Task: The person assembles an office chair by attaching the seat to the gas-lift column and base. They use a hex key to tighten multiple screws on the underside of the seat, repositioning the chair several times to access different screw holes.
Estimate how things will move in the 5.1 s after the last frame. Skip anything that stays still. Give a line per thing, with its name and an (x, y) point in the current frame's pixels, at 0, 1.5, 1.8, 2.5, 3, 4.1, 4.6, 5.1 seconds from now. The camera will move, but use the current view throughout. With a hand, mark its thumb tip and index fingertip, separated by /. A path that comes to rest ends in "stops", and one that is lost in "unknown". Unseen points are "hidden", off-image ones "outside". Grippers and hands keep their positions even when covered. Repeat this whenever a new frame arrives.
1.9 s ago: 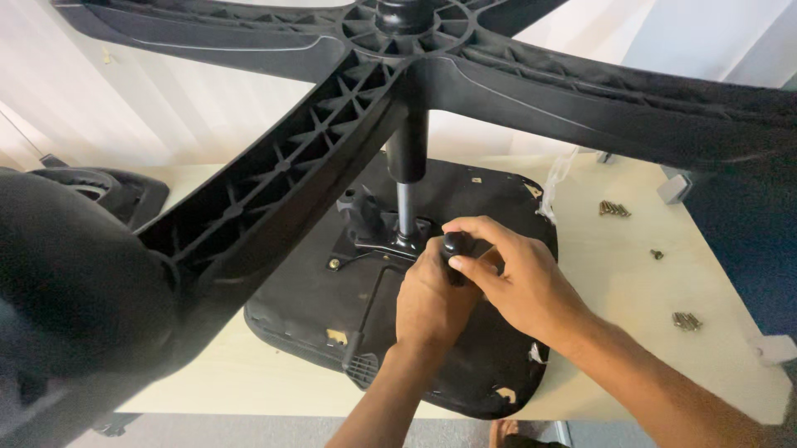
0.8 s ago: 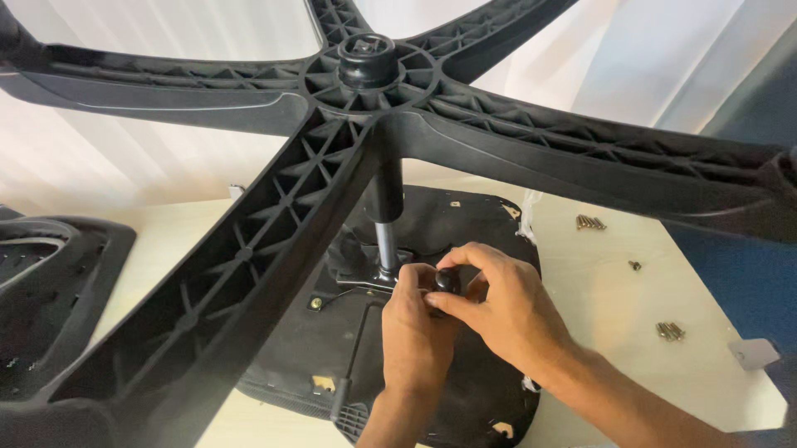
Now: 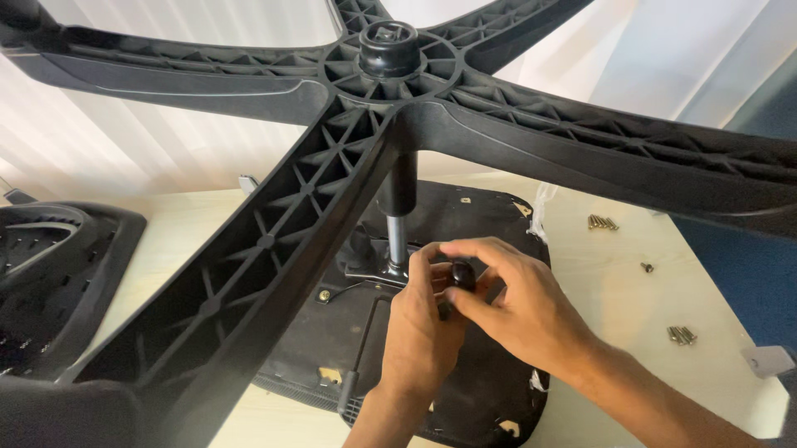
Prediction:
left hand: (463, 298)/(444, 247) (465, 301)/(460, 232) (468, 307)/(443, 239) (467, 294)/(443, 229) (466, 293)/(437, 232) (474, 291)/(438, 255) (471, 306)/(439, 260) (471, 295)/(444, 241)
right hand: (456, 301)/(445, 249) (460, 291)/(465, 254) (452, 293)/(472, 265) (462, 285)/(448, 255) (452, 282)/(453, 252) (454, 302)/(459, 264) (454, 301)/(472, 270) (461, 293)/(444, 246)

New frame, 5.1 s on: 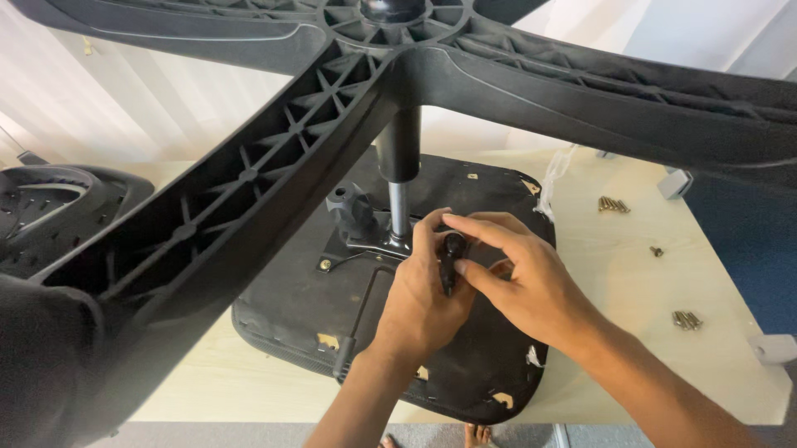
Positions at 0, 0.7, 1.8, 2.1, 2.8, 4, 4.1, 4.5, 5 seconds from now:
black-handled screwdriver: (451, 256) (469, 249) (457, 252) (460, 260) (459, 264) (460, 258) (460, 257) (453, 260) (449, 244)
left hand: (470, 271)/(446, 214) (479, 272)/(457, 224) (463, 269)/(440, 221) (484, 283)/(445, 216) (473, 285)/(454, 225) (471, 277)/(445, 217) (468, 281)/(446, 221) (473, 283)/(445, 214) (462, 259)/(437, 202)
right hand: (460, 267)/(445, 219) (467, 258)/(466, 230) (455, 269)/(455, 220) (455, 267)/(462, 225) (449, 268)/(459, 236) (450, 266)/(458, 234) (446, 268)/(455, 243) (445, 266)/(446, 235) (452, 249)/(436, 224)

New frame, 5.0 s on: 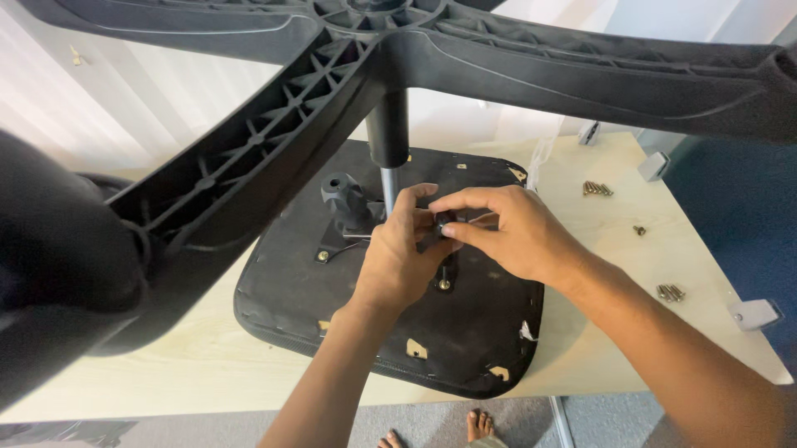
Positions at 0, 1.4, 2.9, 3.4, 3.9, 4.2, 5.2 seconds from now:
black-handled screwdriver: (445, 227) (455, 215) (439, 218) (437, 223) (484, 218) (543, 264) (579, 314)
left hand: (457, 242)/(431, 188) (460, 235)/(432, 200) (453, 239)/(432, 198) (454, 249)/(432, 211) (416, 263)/(394, 234) (361, 297)/(347, 306) (281, 278)/(235, 263)
right hand: (447, 230)/(432, 208) (447, 227)/(446, 201) (437, 231)/(435, 197) (440, 239)/(428, 203) (497, 195)/(500, 163) (575, 204)/(571, 207) (492, 349)/(534, 335)

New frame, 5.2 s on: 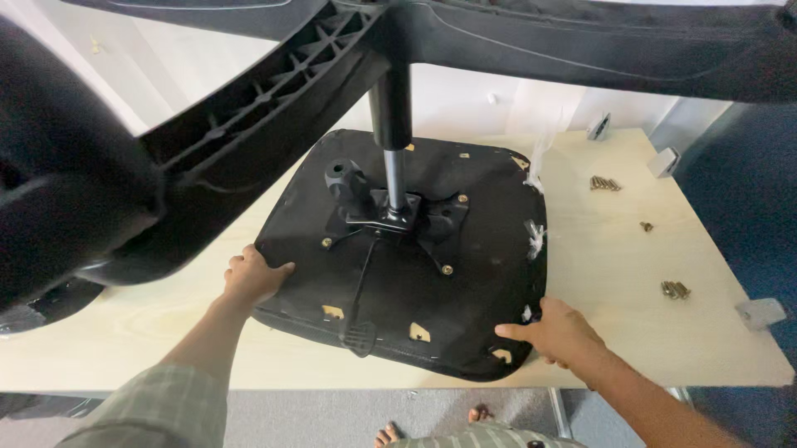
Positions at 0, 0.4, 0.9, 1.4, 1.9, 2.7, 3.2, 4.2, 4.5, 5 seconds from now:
black office chair seat with column and wheeled base: (397, 214) (391, 257) (393, 218) (402, 215) (399, 219) (411, 234) (410, 216) (414, 215) stops
black-handled screwdriver: (583, 296) (596, 312) (523, 267) hidden hidden (621, 392) (603, 388) (563, 379) (578, 366) (628, 323)
left hand: (292, 268)/(248, 254) (303, 287)/(253, 291) (361, 253)/(304, 228) (365, 198)/(342, 180) (369, 220)/(341, 191) (324, 230)/(289, 239) (308, 267)/(267, 268) (350, 258)/(307, 255) (347, 263)/(296, 283) (374, 282)/(320, 318)
right hand: (498, 332)/(539, 319) (518, 285)/(542, 281) (487, 273)/(508, 251) (446, 341)/(458, 305) (467, 335)/(486, 289) (522, 313)/(556, 326) (502, 333)/(531, 333) (454, 406)/(435, 316) (466, 380)/(446, 320) (525, 356)/(485, 301)

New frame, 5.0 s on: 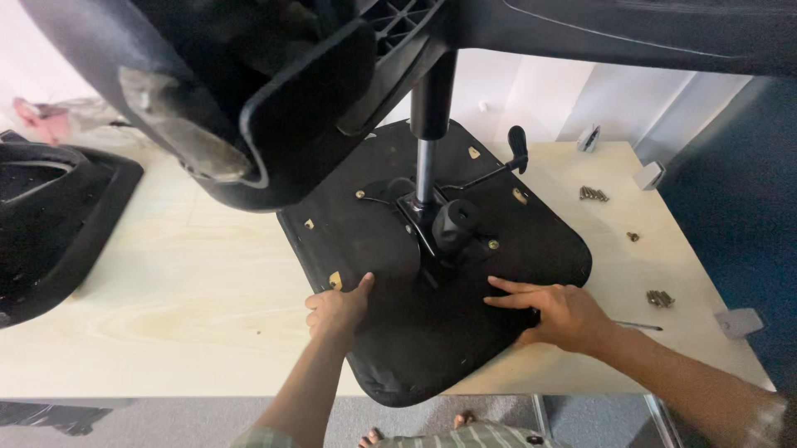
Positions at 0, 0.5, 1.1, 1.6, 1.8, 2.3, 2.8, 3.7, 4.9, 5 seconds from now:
black office chair seat with column and wheeled base: (426, 212) (429, 214) (419, 199) (427, 211) (427, 214) (431, 213) (419, 207) (373, 214) stops
black-handled screwdriver: (619, 324) hidden hidden hidden hidden hidden (571, 383) (564, 314) (566, 329) (583, 332)
left hand: (373, 276)/(314, 310) (382, 279)/(328, 315) (460, 147)/(428, 121) (338, 109)/(352, 120) (271, 101)/(311, 106) (367, 185)/(301, 160) (318, 209)/(271, 182) (266, 254)/(194, 241) (494, 337)/(441, 280) (492, 334)/(438, 279)
right hand: (521, 352)/(485, 298) (535, 342)/(491, 293) (530, 338)/(492, 286) (530, 342)/(490, 289) (533, 342)/(490, 291) (517, 361)/(489, 288) (503, 317)/(527, 333) (485, 285)/(506, 284) (490, 287)/(510, 302) (508, 282)/(519, 294)

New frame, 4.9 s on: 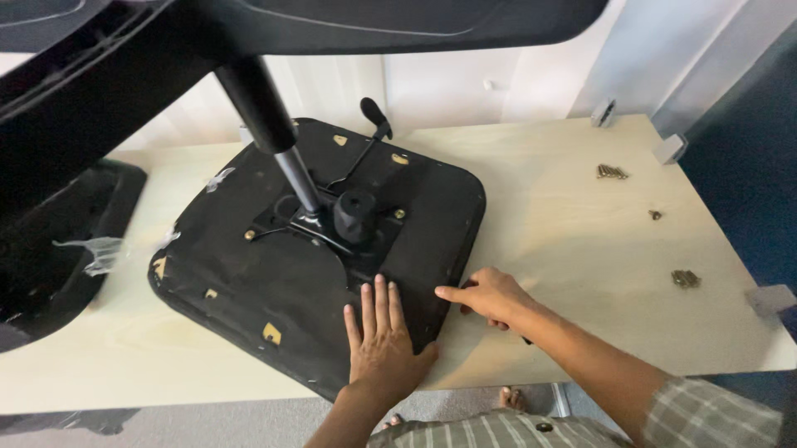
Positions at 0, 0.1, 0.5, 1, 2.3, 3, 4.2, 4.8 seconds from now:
black-handled screwdriver: (526, 339) (544, 342) hidden hidden (498, 311) (466, 324) stops
short brass screw: (655, 215) (655, 215) (655, 215) (655, 215) (413, 269) (377, 285) (373, 288) (376, 292)
left hand: (436, 347)/(385, 285) (437, 342)/(382, 284) (578, 259)/(549, 235) (623, 229)/(610, 222) (409, 271)/(407, 267) (375, 283)/(376, 280) (372, 292)/(374, 291) (369, 292)/(372, 293)
right hand: (442, 291)/(472, 305) (462, 286)/(482, 297) (593, 251)/(601, 265) (646, 232)/(648, 223) (419, 272)/(420, 273) (381, 282)/(383, 283) (378, 285)/(376, 282) (375, 287)/(379, 288)

